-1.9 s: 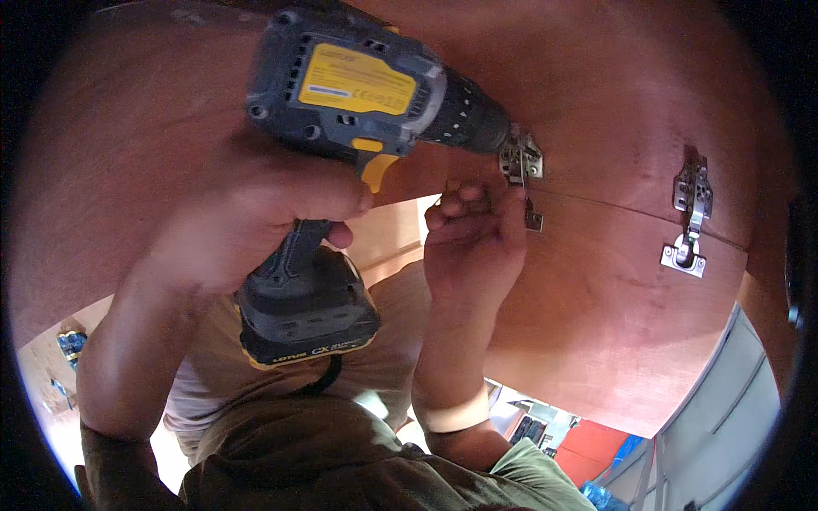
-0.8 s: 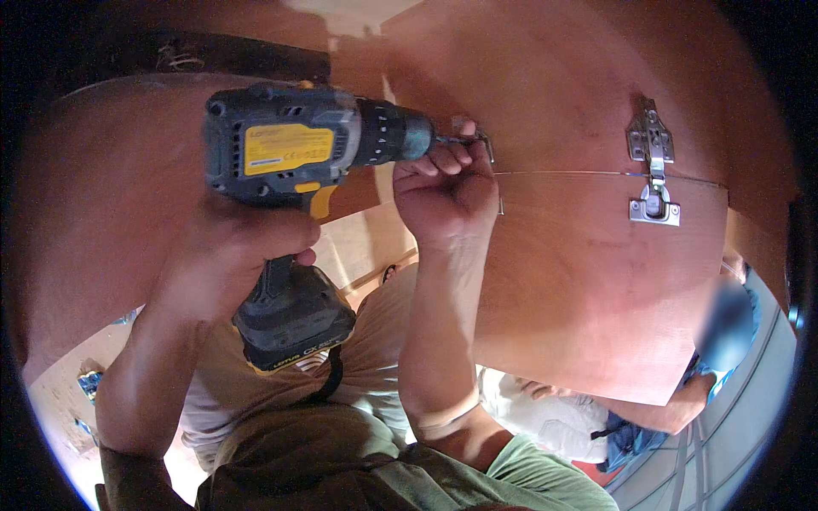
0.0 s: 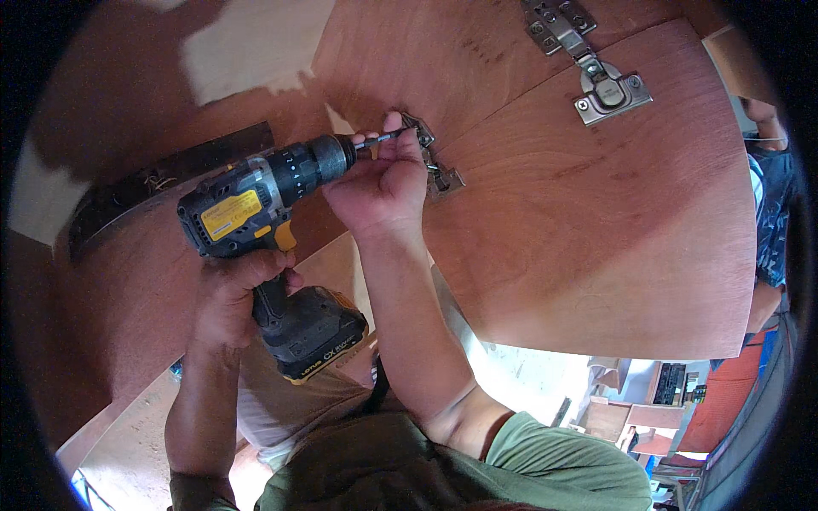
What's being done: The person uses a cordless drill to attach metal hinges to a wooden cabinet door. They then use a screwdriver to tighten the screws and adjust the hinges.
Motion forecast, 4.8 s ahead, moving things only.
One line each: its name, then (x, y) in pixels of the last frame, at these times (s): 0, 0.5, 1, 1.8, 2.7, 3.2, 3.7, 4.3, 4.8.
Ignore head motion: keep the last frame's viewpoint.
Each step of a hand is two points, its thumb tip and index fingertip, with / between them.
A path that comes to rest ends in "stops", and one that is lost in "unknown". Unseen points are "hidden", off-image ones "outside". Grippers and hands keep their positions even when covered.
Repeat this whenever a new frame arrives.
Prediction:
black and yellow cordless drill: (256, 234) (244, 244) (242, 244) (262, 253) (278, 258) (281, 260) (278, 259) (280, 257) (272, 263)
plywood cabinet door: (594, 224) (594, 224) (594, 224) (594, 224) (572, 273) (594, 254) (592, 258) (591, 262) (595, 256)
small dark screw: (409, 128) (403, 129) (401, 133) (367, 146) (386, 161) (390, 145) (385, 143) (369, 143) (380, 141)
left hand: (281, 258)/(277, 233) (272, 269)/(267, 241) (268, 266)/(266, 236) (289, 270)/(286, 253) (297, 285)/(295, 251) (295, 288)/(292, 256) (293, 287)/(291, 251) stops
right hand: (409, 129)/(394, 120) (396, 130)/(385, 124) (402, 138)/(386, 126) (499, 368)/(509, 374) (483, 353)/(489, 337) (487, 344)/(493, 333) stops

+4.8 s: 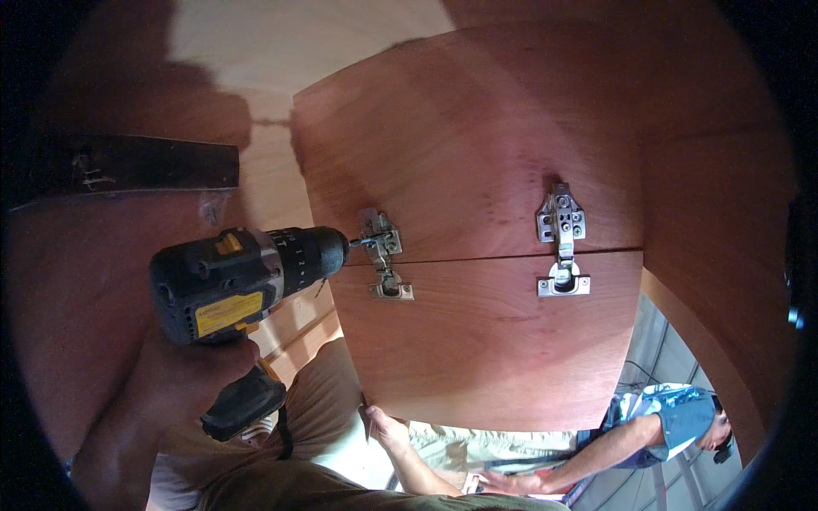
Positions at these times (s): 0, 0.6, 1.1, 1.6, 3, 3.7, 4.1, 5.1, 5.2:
left hand: (257, 348)/(253, 308) (260, 356)/(252, 324) (262, 359)/(261, 313) (263, 360)/(260, 310) (270, 357)/(265, 309) (273, 353)/(266, 307) (274, 362)/(271, 312) (259, 365)/(252, 308) (258, 365)/(248, 309)

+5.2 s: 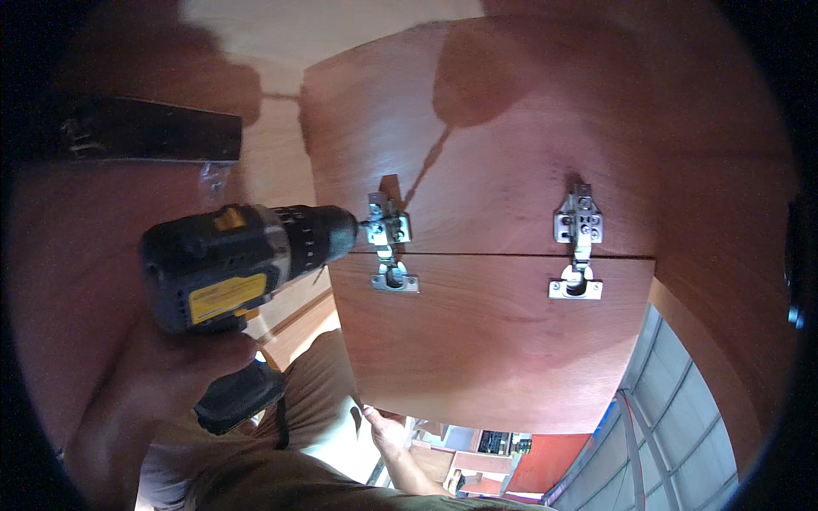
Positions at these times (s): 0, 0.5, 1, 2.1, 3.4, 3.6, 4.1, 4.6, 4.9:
black and yellow cordless drill: (230, 304) (223, 285) (221, 319) (195, 266) (66, 332) (60, 331) (33, 235) (39, 321) hidden
plywood cabinet door: (492, 347) (487, 337) (487, 337) (487, 337) (487, 337) (482, 338) (469, 357) (465, 352) (483, 337)
left hand: (252, 350)/(245, 287) (249, 327)/(255, 272) (214, 273)/(236, 218) (178, 261)/(207, 192) (65, 336)/(77, 272) (62, 336)/(77, 272) (45, 302)/(67, 243) (44, 329)/(58, 288) unknown
right hand: (362, 411)/(375, 395) (376, 430)/(382, 425) (340, 428)/(344, 428) (301, 244)/(300, 242) (404, 437)/(414, 416) (379, 414)/(389, 385) (306, 455)/(389, 432) (323, 445)/(333, 436) (324, 437)/(333, 428)

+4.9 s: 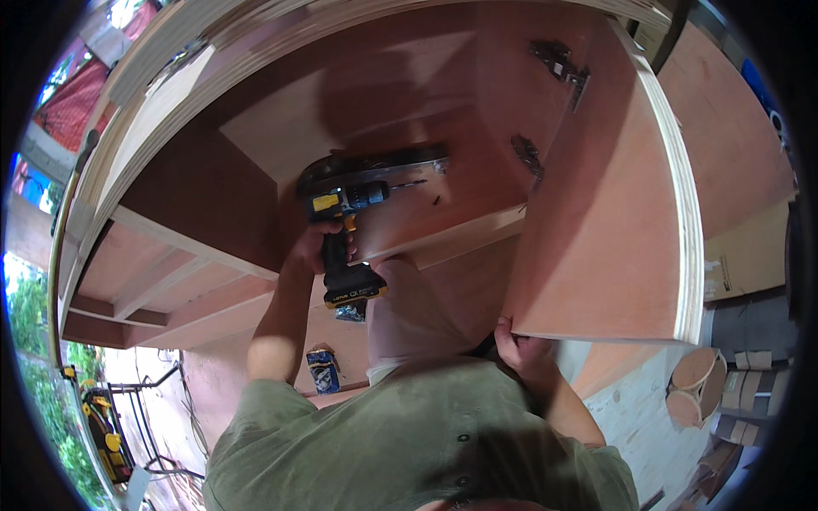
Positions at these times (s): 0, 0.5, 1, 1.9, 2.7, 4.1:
plywood cabinet door: (607, 204) (614, 221) (589, 215) (613, 225) (478, 202) (651, 241)
left hand: (339, 225)/(349, 226) (343, 223)/(346, 220) (343, 232)/(322, 189) (484, 237)/(482, 242) (504, 235)/(509, 245) (459, 303)/(459, 303)
right hand: (506, 326)/(511, 313) (507, 326)/(517, 307) (495, 321)/(515, 297) (493, 331)/(504, 321) (529, 268)/(513, 253) (563, 306)/(553, 303)

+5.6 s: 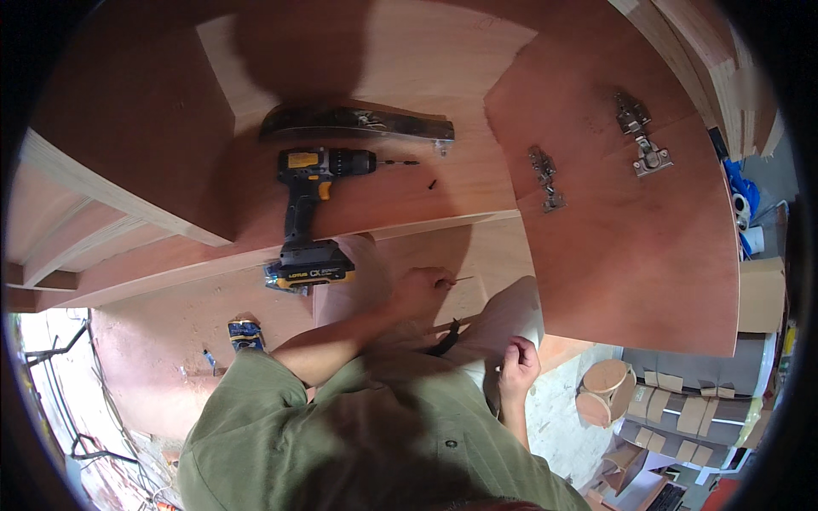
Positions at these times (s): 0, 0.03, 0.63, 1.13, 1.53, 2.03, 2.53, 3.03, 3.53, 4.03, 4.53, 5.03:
small clear plastic bag of screws: (442, 146) (442, 146) (442, 146) (442, 146) (441, 145) (448, 144) (459, 148) (437, 141) (440, 140) (414, 146) stops
thin metal nail: (460, 278) (462, 275) (483, 168) (496, 172) (496, 172) (496, 172) (496, 172) (496, 172) (496, 172) (496, 172) (496, 172) hidden
left hand: (448, 283)/(450, 278) (449, 280)/(452, 276) (477, 171)/(476, 165) (294, 205)/(281, 196) (319, 208)/(280, 169) (316, 209)/(277, 162) (309, 200)/(270, 164) (435, 146)/(434, 134) (436, 133)/(435, 129) (412, 140)/(405, 127) (326, 211)/(290, 189) (309, 223)/(295, 197)
right hand: (512, 344)/(511, 341) (508, 341)/(508, 336) (469, 298)/(469, 291) (468, 194)/(469, 188) (440, 150)/(442, 146) (447, 150)/(447, 142) (462, 140)/(464, 135) (451, 147)/(448, 140) (462, 156)/(465, 152) (439, 160)/(438, 153) (436, 155)/(440, 152) (474, 161)/(472, 160)

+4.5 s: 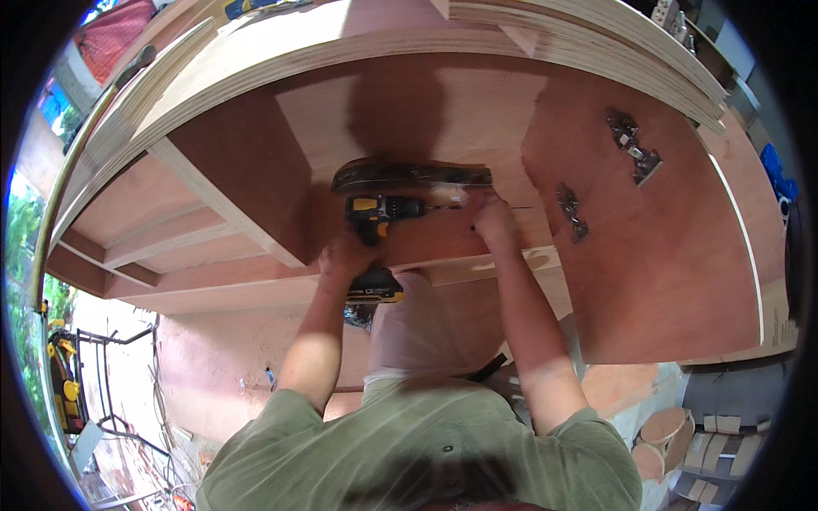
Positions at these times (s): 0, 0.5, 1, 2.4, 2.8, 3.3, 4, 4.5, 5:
black and yellow cordless drill: (368, 229) (359, 236) (412, 261) (437, 250) (493, 214) (508, 199) (512, 190) (511, 186) (508, 176)
small dark screw: hidden (509, 205) (540, 197) (557, 185) (597, 146) (613, 135) (619, 131) stops
left hand: (383, 249)/(355, 231) (367, 255)/(357, 235) (426, 284)/(425, 265) (454, 274)/(448, 255) (509, 234)/(504, 212) (523, 218)/(518, 198) (525, 208)/(519, 189) (523, 206)/(518, 185) (523, 194)/(518, 182)
right hand: (477, 202)/(482, 201) (505, 203)/(503, 203) (548, 199)/(543, 195) (568, 186)/(561, 183) (596, 149)/(592, 143) (610, 134)/(607, 132) (617, 133)/(614, 129) stops

